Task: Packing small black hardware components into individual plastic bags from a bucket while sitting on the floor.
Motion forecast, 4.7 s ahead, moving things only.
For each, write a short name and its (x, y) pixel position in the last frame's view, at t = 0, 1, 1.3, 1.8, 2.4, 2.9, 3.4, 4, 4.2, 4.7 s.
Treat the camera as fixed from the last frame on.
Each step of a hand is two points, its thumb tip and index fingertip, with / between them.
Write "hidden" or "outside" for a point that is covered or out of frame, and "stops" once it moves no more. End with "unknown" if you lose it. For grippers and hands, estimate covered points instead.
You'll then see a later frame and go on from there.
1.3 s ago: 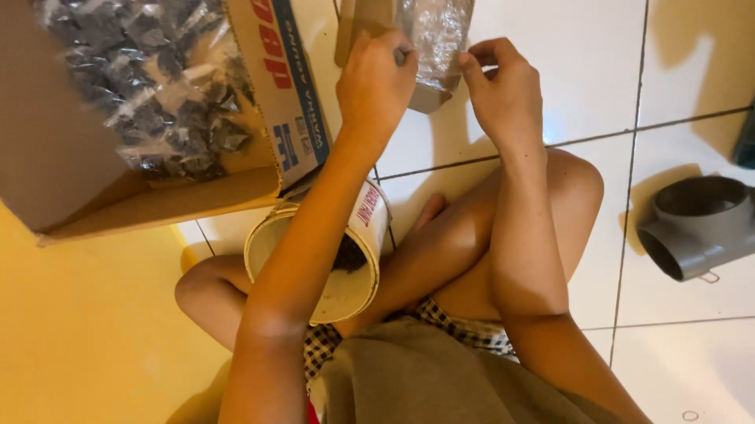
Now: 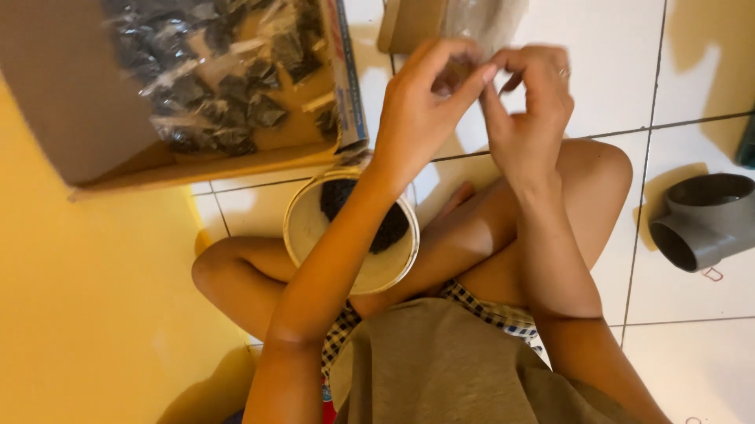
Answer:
small clear plastic bag: (486, 68) (322, 272) (321, 281) (357, 282) (371, 295) (342, 260) (337, 262) (365, 279) (352, 266) (354, 273)
left hand: (486, 75)/(478, 64) (314, 292)/(312, 292) (325, 294)/(336, 294) (348, 279)/(357, 294) (347, 282)/(363, 294) (351, 291)/(341, 259) (326, 275)/(316, 281) (366, 281)/(359, 263) (354, 271)/(337, 271) (345, 261)/(338, 256)
right hand: (486, 68)/(492, 76) (339, 292)/(338, 282) (352, 290)/(356, 284) (371, 284)/(367, 276) (380, 274)/(375, 284) (376, 271)/(383, 263) (376, 267)/(383, 260) (376, 265)/(377, 245) (368, 280)/(365, 253) (362, 284)/(352, 277)

